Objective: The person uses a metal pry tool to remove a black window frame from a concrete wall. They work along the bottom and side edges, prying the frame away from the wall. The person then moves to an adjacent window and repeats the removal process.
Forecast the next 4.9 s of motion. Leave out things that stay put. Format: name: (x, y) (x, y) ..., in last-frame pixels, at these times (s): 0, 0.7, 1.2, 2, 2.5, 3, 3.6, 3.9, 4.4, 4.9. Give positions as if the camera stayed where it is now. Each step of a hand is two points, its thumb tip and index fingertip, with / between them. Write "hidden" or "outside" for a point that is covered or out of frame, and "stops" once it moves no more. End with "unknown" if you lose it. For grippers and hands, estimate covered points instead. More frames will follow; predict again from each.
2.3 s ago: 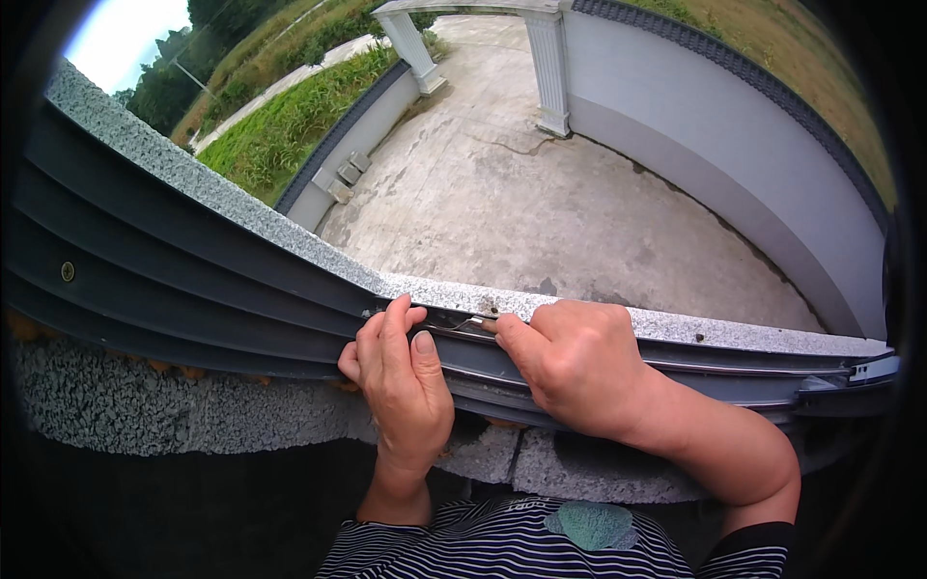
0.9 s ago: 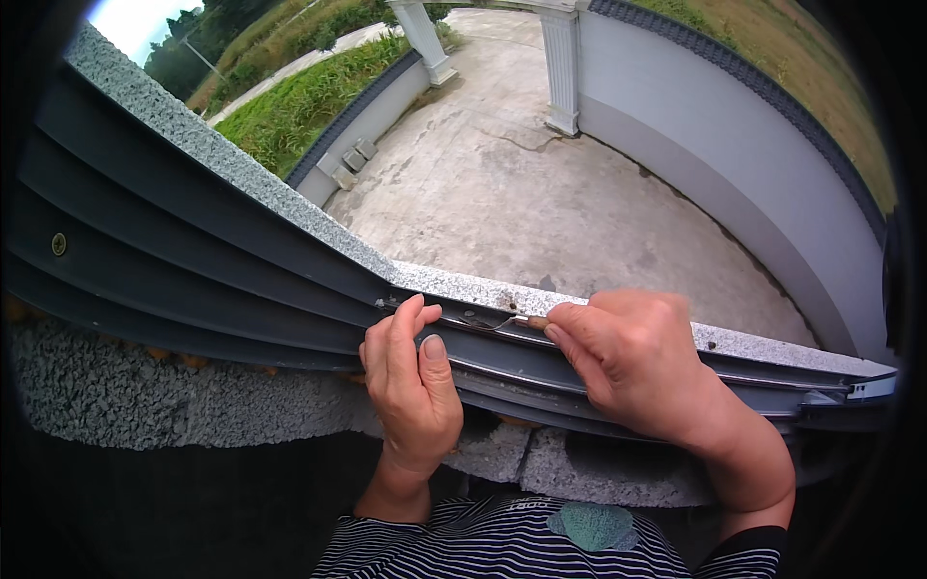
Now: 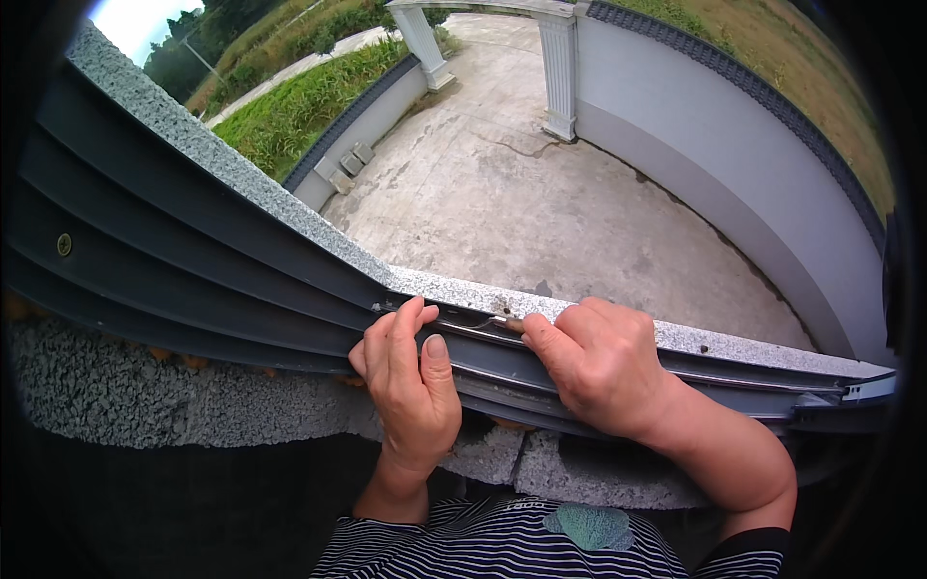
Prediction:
small metal spatula with wooden handle: (500, 321) (520, 296) (485, 326) (397, 339) (448, 329) (430, 301) (489, 312) (696, 291) (828, 467) (781, 465)
left hand: (434, 336)/(418, 298) (422, 422)/(421, 392) (471, 426)/(463, 403) (495, 456)/(481, 433) (489, 446)/(481, 430) (490, 450)/(485, 435) (491, 454)/(485, 441) (477, 451)/(475, 437) (473, 438)/(467, 438) (645, 454)/(670, 393)
right hand: (541, 348)/(534, 323) (556, 315)/(554, 302) (542, 354)/(520, 333) (434, 381)/(418, 355) (491, 361)/(487, 341) (465, 317)/(483, 315) (533, 324)/(538, 323) (729, 331)/(731, 310) (812, 494)/(811, 478) (769, 468)/(770, 470)

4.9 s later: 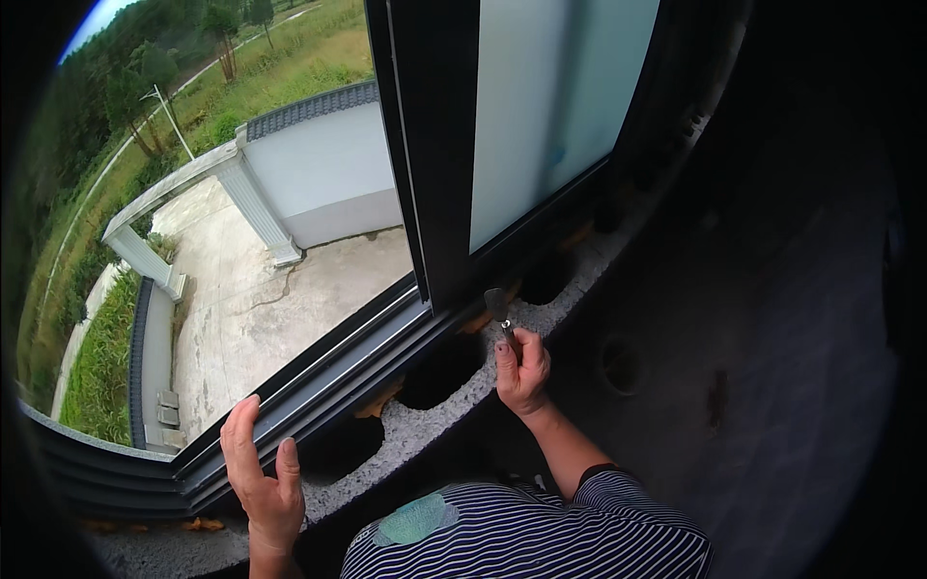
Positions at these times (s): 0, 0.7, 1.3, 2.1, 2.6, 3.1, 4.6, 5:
small metal spatula with wooden handle: (505, 326) (601, 267) (580, 202) (592, 245) (553, 226) (617, 254) (627, 415) (651, 472)
black sliding frosted-glass sash with latch: (536, 109) (496, 103) (500, 114) (558, 95) (574, 67) (577, 73) (469, 22) (456, 69)
left hand: (287, 440)/(253, 401) (438, 191)/(383, 147) (441, 195)/(398, 164) (473, 187)/(428, 160) (482, 191)/(440, 155) (481, 189)/(441, 148) (357, 160)/(331, 146) (312, 152)/(285, 165)
right hand: (492, 341)/(503, 339) (565, 281)/(566, 280) (554, 225)/(555, 229) (573, 263)/(581, 257) (512, 259)/(520, 256) (570, 259)/(570, 266) (618, 419)/(617, 429) (642, 475)/(637, 485)

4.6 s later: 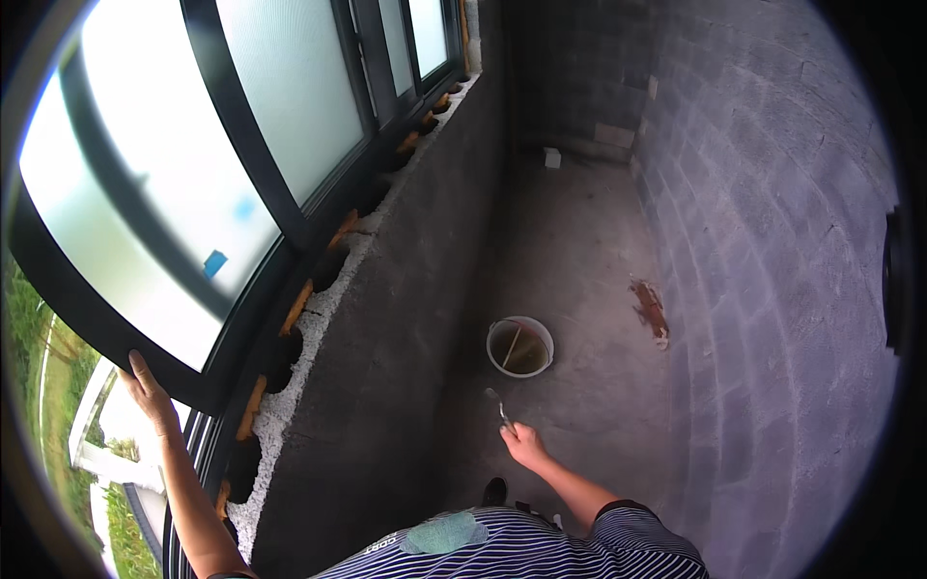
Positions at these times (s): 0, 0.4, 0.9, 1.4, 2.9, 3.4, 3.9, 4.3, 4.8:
small metal spatula with wooden handle: (503, 414) (583, 441) (576, 375) (619, 307) (577, 189) (514, 146) (473, 97) (447, 101) (448, 99)
black sliding frosted-glass sash with latch: (159, 188) (184, 220) (193, 249) (309, 69) (309, 69) (309, 69) (309, 69) (309, 69) (320, 79)
black-framed sliding mesh screen: (304, 94) (304, 94) (304, 94) (304, 94) (304, 94) (315, 102) (299, 85) (299, 88) (260, 140)
left hand: (133, 353)/(126, 345) (114, 360)/(117, 368) (149, 358)/(117, 385) (432, 194)/(434, 184) (432, 102)/(420, 92) (409, 120)/(402, 104) (399, 112)/(397, 109) (391, 117)/(388, 99) (366, 145)/(357, 128)
right hand: (494, 423)/(503, 431) (574, 450)/(577, 460) (573, 384)/(578, 387) (621, 319)/(622, 318) (583, 190)/(584, 194) (521, 145)/(521, 149) (477, 97)/(474, 99) (453, 100)/(450, 101) (454, 99)/(451, 100)

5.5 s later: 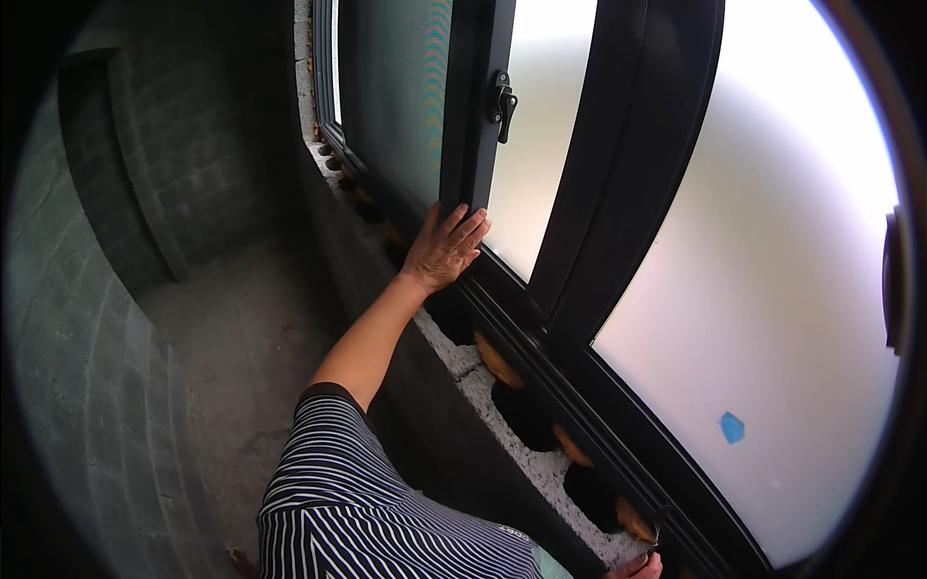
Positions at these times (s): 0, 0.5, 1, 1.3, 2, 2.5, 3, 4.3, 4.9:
small metal spatula with wooden handle: (653, 544) (656, 540) (660, 552) (662, 558) (667, 572) (657, 552) (646, 540) hidden (662, 556)
black sliding frosted-glass sash with latch: (398, 101) (387, 88) (365, 92) (355, 84) (354, 75) stops
black-framed sliding mesh screen: (388, 109) (377, 87) (355, 91) (348, 84) (346, 71) stops
black sliding frosted-glass sash with blue sticker: (768, 297) (768, 297) (768, 297) (768, 297) (768, 297) (768, 297) (815, 240) (697, 220) (655, 240)
left hand: (475, 250)/(489, 223) (441, 225)/(454, 197) (407, 199)/(420, 169) (383, 184)/(402, 160) (370, 171)/(381, 153) (529, 287)/(559, 268) (633, 316)/(674, 272) (525, 191)/(533, 151) (468, 158)/(476, 123)
right hand: (647, 552)/(654, 549) (649, 553)/(654, 553) (653, 566)/(658, 567) (656, 568)/(661, 569) outside/(665, 578) (647, 569)/(651, 569) (638, 552)/(643, 550) (656, 560)/(658, 560) (652, 563)/(660, 562)

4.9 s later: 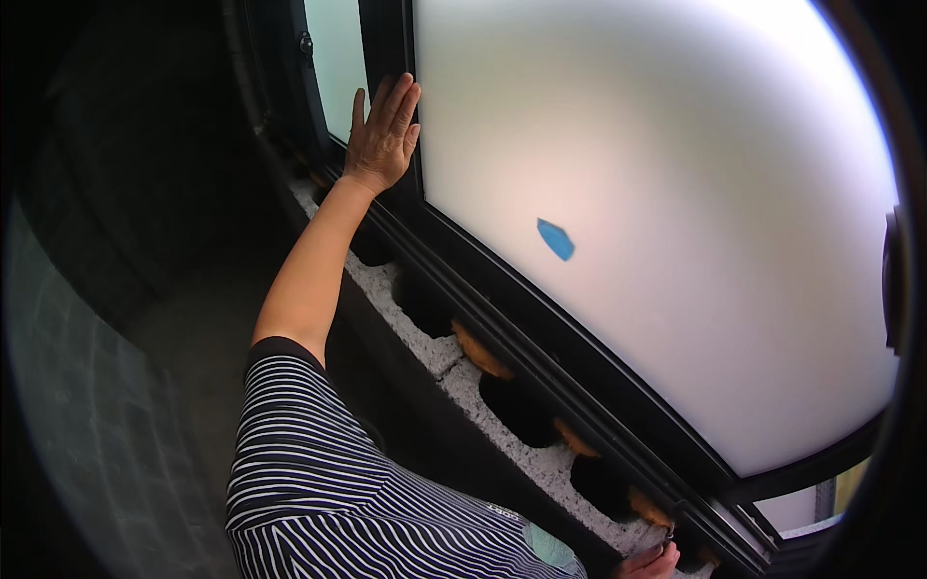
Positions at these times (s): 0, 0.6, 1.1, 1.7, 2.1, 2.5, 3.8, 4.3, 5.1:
small metal spatula with wooden handle: (671, 533) (655, 536) (645, 535) (661, 534) (666, 533) stops
black sliding frosted-glass sash with blue sticker: (645, 203) (651, 245) (602, 186) (661, 186) (645, 163) (634, 121) (544, 86) (518, 83) (490, 86)
left hand: (418, 126)/(420, 86) (383, 110)/(390, 81) (343, 99)/(356, 75) (760, 431)/(768, 423) (757, 423)/(760, 413) (746, 414)/(755, 400) (691, 322)/(684, 327) (663, 293)/(655, 303) (624, 265)/(627, 272)
right hand: (661, 541)/(669, 538) (650, 547)/(653, 546) (645, 542)/(649, 543) (655, 544)/(661, 539) (659, 539)/(666, 537) stops

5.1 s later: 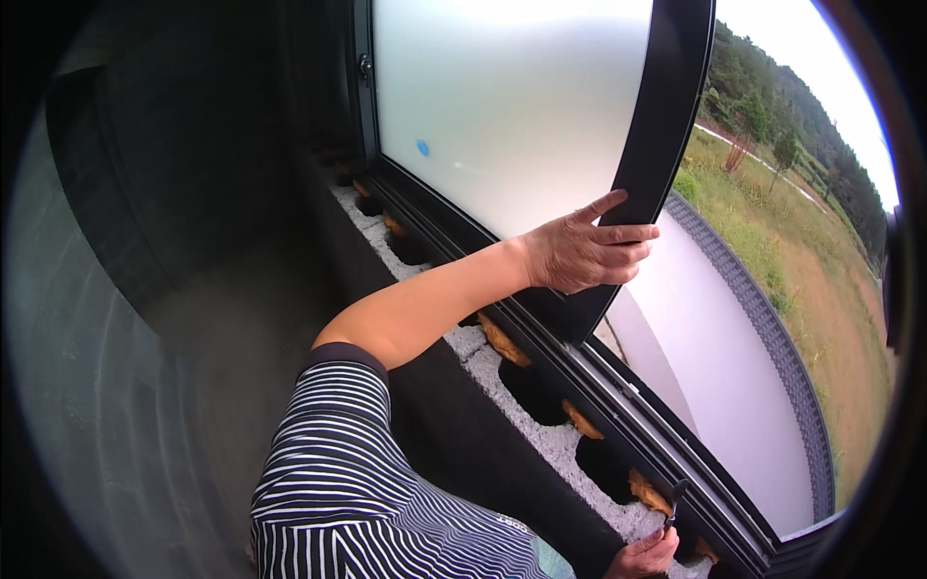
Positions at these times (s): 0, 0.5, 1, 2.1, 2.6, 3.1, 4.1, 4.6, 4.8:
small metal spatula with wooden handle: (671, 520) (650, 510) (633, 502) (784, 546) (778, 545) (780, 539) (776, 536) (770, 533) (768, 535)
black sliding frosted-glass sash with blue sticker: (514, 116) (557, 133) (633, 322) stops
left hand: (619, 260)/(622, 266) (587, 255)/(604, 255) (508, 384)/(521, 375) (582, 454)/(586, 443) (587, 446)/(583, 435) (582, 448)/(577, 434) (586, 448)/(611, 443) (737, 499)/(746, 501) (741, 504)/(741, 506)
right hand: (663, 528)/(672, 524) (648, 519)/(651, 521) (632, 513)/(645, 513) (783, 563)/(782, 564) (780, 562)/(781, 555) (784, 552)/(784, 544) (781, 550)/(781, 542) (774, 543)/(775, 535) (769, 549)/(771, 541)

